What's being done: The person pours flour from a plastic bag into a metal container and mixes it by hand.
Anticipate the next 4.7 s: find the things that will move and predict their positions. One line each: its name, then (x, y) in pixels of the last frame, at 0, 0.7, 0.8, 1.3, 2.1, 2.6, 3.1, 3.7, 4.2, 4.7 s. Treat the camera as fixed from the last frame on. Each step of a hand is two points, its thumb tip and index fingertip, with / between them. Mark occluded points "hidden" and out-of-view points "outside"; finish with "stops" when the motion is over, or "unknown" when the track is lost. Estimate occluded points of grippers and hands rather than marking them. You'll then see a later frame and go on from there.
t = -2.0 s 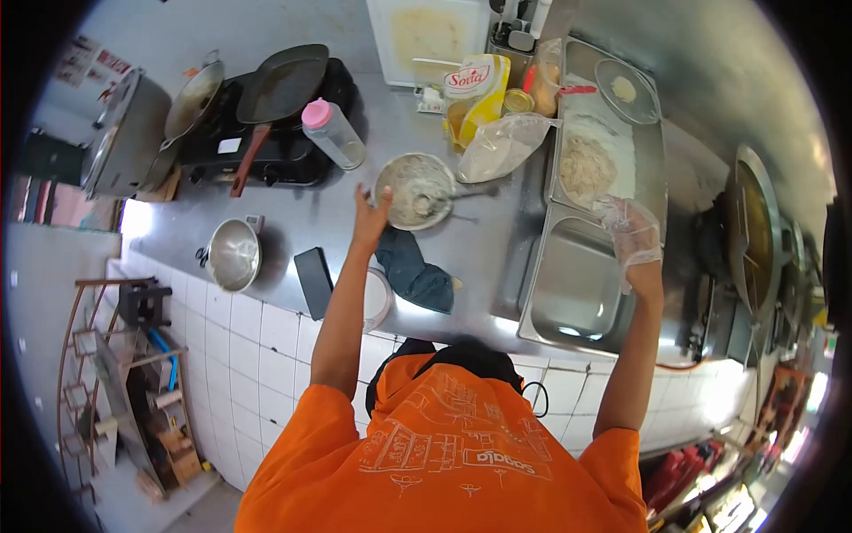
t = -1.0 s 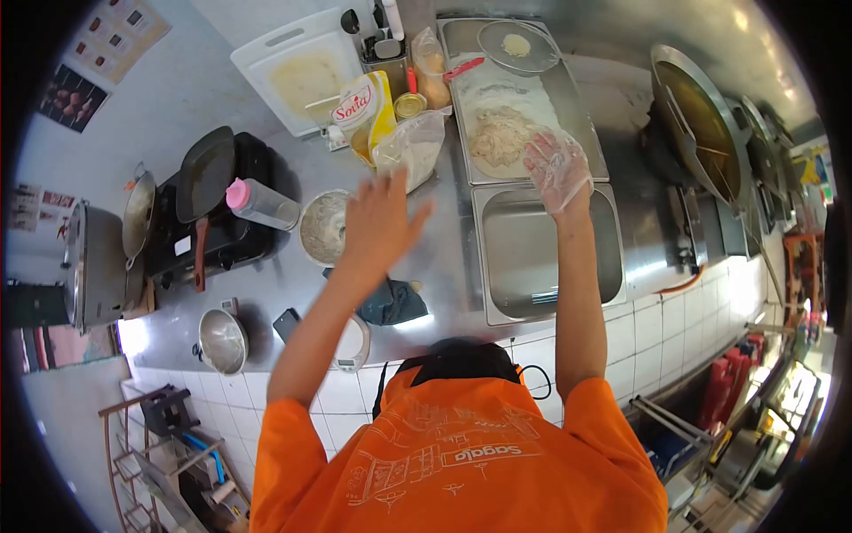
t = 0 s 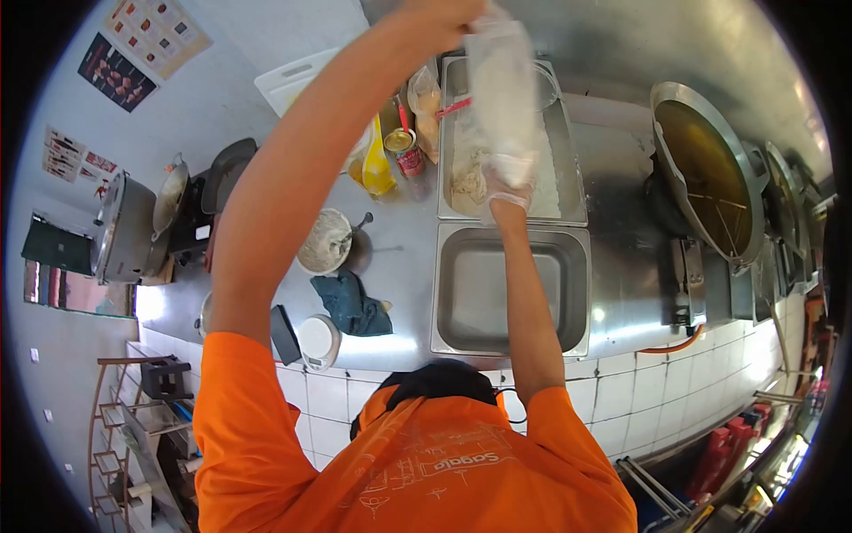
clear plastic flour bag: (505, 100) (538, 143) (533, 134) (524, 106) (510, 101) (523, 107) (519, 108) (521, 108) (529, 116) (543, 120)
left hand: outside (484, 142)/(489, 144) (481, 138)/(486, 141) (476, 98)/(487, 102) (463, 107)/(470, 114) (468, 115)/(472, 116) (465, 119)/(470, 112) (457, 115)/(460, 111) (454, 100)/(463, 112) (473, 80)/(479, 99)
right hand: (496, 158)/(514, 141) (574, 154)/(594, 122) (567, 140)/(582, 107) (551, 113)/(560, 82) (527, 97)/(536, 75) (552, 78)/(553, 73) (541, 84)/(537, 70) (558, 88)/(561, 87) (589, 121)/(585, 112) (605, 133)/(602, 127)

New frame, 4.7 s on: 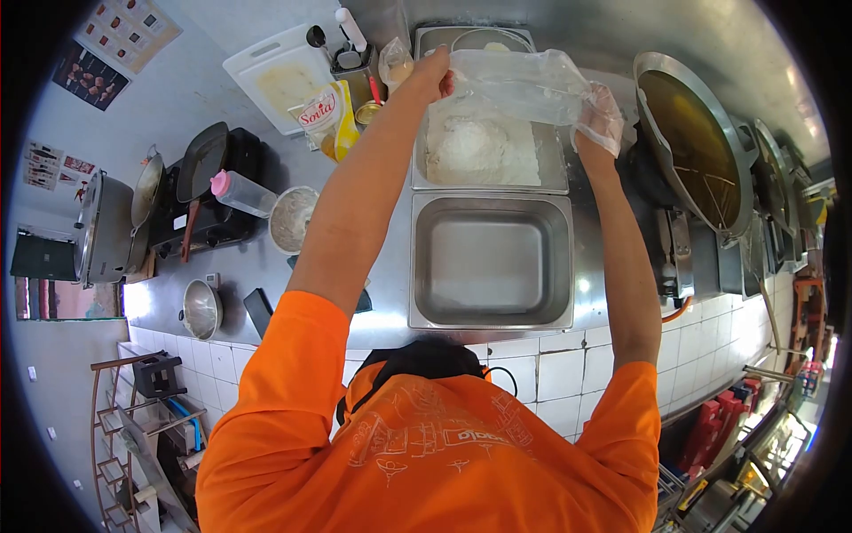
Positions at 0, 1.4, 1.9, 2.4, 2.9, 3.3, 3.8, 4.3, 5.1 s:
clear plastic flour bag: (519, 85) (532, 105) (489, 65) (478, 81) (505, 81) (402, 109) (268, 151) (277, 156) (277, 156)
left hand: (444, 47)/(451, 66) (459, 87)/(447, 105) (458, 109)/(455, 113) (462, 114)/(459, 114) (438, 41)/(451, 63) (379, 111)/(336, 89) (272, 161)/(242, 173) (393, 282)/(391, 265) (336, 274)/(328, 274)
right hand: (584, 97)/(581, 91) (595, 143)/(597, 131) (550, 41)/(539, 29) (516, 48)/(512, 42) (551, 140)/(553, 122) (441, 196)/(442, 171) (412, 217)/(435, 190) (455, 198)/(436, 171) (441, 133)/(448, 114)

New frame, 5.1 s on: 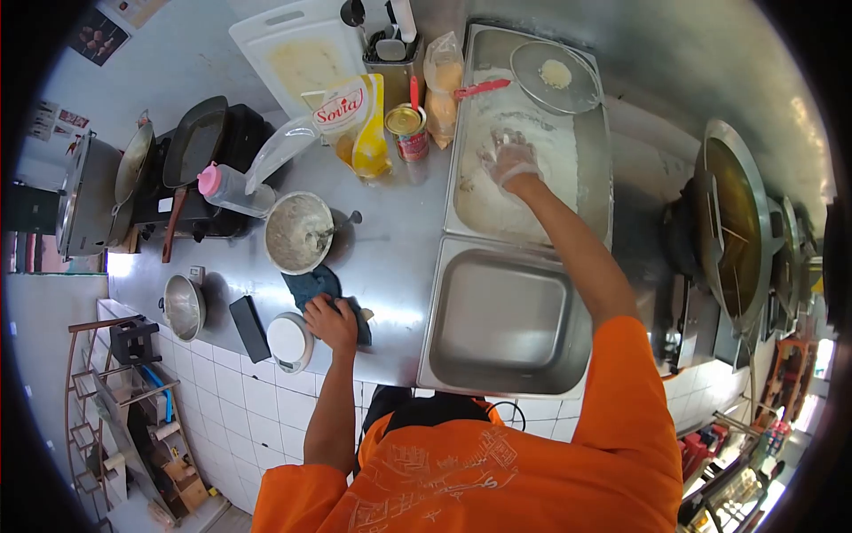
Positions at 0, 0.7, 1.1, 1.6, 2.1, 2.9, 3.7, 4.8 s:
right hand: (481, 158)/(493, 135) (478, 138)/(478, 133) (488, 197)/(490, 185) (495, 177)/(510, 138) (526, 167)/(538, 134) (481, 214)/(475, 215) (489, 203)/(504, 159) (523, 226)/(531, 219)

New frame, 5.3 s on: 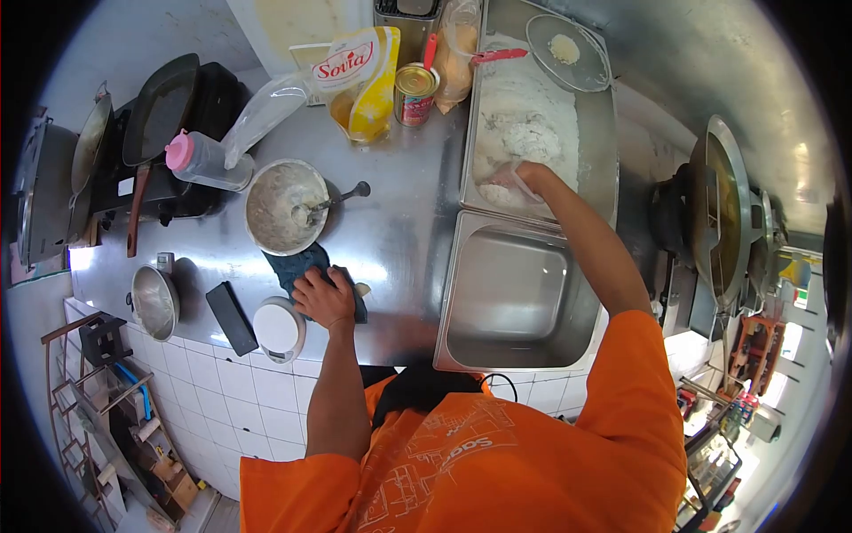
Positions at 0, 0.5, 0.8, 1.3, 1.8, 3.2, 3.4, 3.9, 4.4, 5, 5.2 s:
right hand: (480, 181)/(482, 180) (495, 151)/(516, 123) (501, 158)/(523, 122) (545, 139)/(557, 122) (551, 163)/(558, 144) (504, 174)/(511, 143) (555, 143)/(569, 117) (545, 193)/(547, 190) (478, 186)/(473, 185) (544, 121)/(549, 119) (516, 147)/(528, 125)

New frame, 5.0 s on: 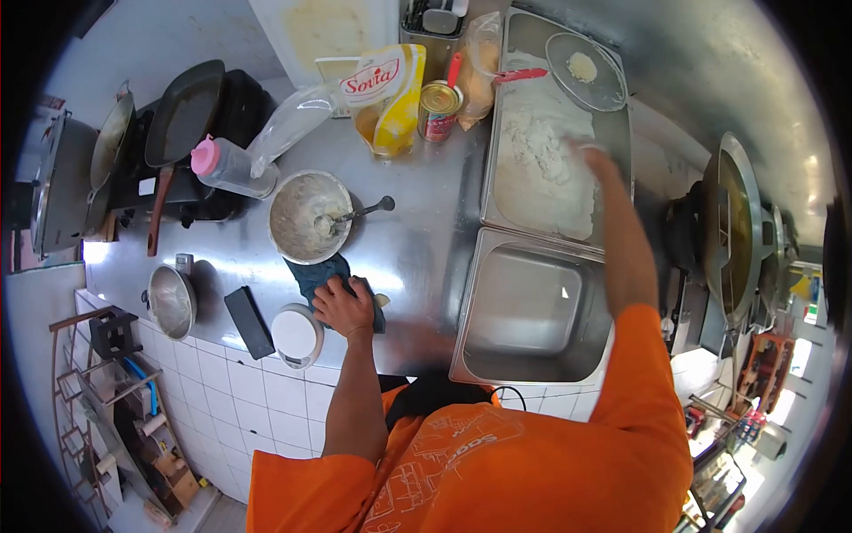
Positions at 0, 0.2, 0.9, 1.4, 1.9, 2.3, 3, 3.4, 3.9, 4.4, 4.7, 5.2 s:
right hand: (562, 139)/(567, 138) (535, 165)/(546, 143) (496, 129)/(501, 125) (517, 170)/(535, 139) (590, 160)/(599, 132) (563, 204)/(572, 189) (513, 195)/(517, 194) (562, 150)/(569, 154) (568, 167)/(576, 154) (497, 121)/(503, 116) (514, 208)/(502, 184) (529, 181)/(530, 155)

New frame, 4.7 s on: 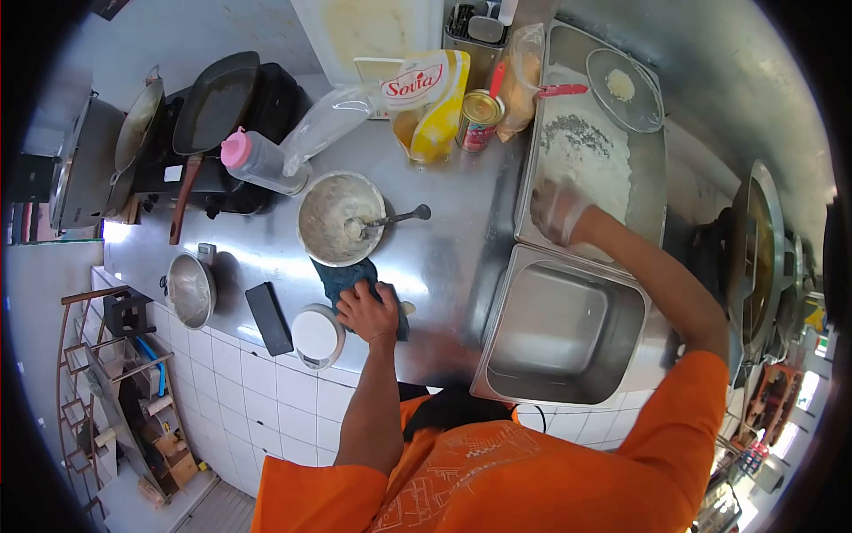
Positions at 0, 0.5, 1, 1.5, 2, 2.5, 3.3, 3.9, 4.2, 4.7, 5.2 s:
right hand: (548, 225)/(537, 199) (565, 198)/(566, 172) (631, 165)/(643, 136) (576, 228)/(578, 235) (533, 224)/(533, 218) (543, 194)/(546, 161) (614, 180)/(619, 157) (574, 205)/(577, 191) (566, 173)/(571, 166) (561, 203)/(573, 182) (554, 192)/(552, 202)

